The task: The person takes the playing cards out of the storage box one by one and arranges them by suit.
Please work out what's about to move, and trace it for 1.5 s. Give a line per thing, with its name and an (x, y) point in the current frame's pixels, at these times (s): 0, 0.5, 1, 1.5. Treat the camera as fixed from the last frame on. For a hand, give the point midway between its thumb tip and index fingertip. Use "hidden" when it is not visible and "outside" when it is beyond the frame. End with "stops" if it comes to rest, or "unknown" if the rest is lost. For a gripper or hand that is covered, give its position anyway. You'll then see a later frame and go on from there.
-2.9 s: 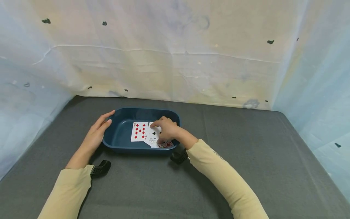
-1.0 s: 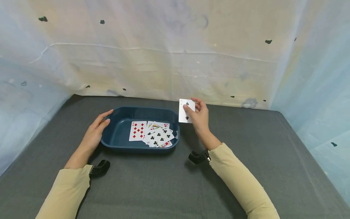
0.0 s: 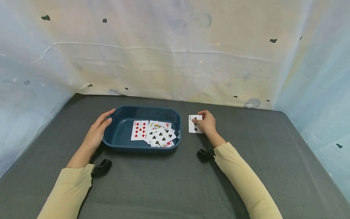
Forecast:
right hand: (194, 117) (193, 115) (170, 107) (152, 115)

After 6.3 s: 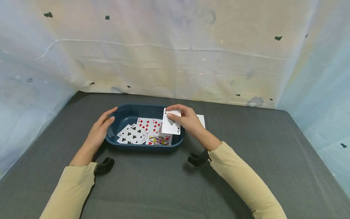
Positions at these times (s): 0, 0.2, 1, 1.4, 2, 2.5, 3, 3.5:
ace of spades card: (171, 121) (175, 123) (204, 137) (202, 143) (201, 144) (199, 142) stops
right hand: (164, 113) (169, 117) (196, 133) (194, 140) (194, 138) (183, 115) (156, 109) (150, 117)

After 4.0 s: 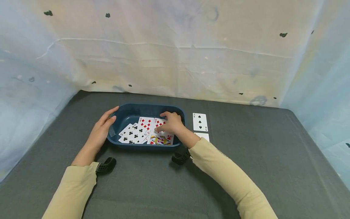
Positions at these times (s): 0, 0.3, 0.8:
right hand: (155, 122) (158, 125) (156, 131)

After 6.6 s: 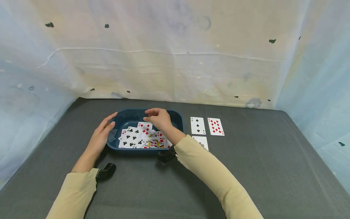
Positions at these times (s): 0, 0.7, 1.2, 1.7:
nine of diamonds card: (144, 130) (144, 130) (145, 130) (147, 112)
right hand: (142, 116) (142, 129) (144, 129) (151, 107)

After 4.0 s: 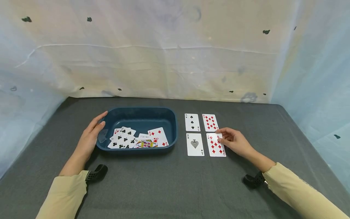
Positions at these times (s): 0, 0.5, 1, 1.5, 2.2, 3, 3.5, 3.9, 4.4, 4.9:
four of diamonds card: (159, 136) (159, 136) (159, 136) (159, 136) (159, 136) (154, 136) (154, 136) (153, 136) (153, 134) (153, 120)
right hand: (215, 137) (216, 137) (201, 127) (175, 118) (143, 124) (149, 135) (146, 134) (149, 138) (148, 132) (149, 115)

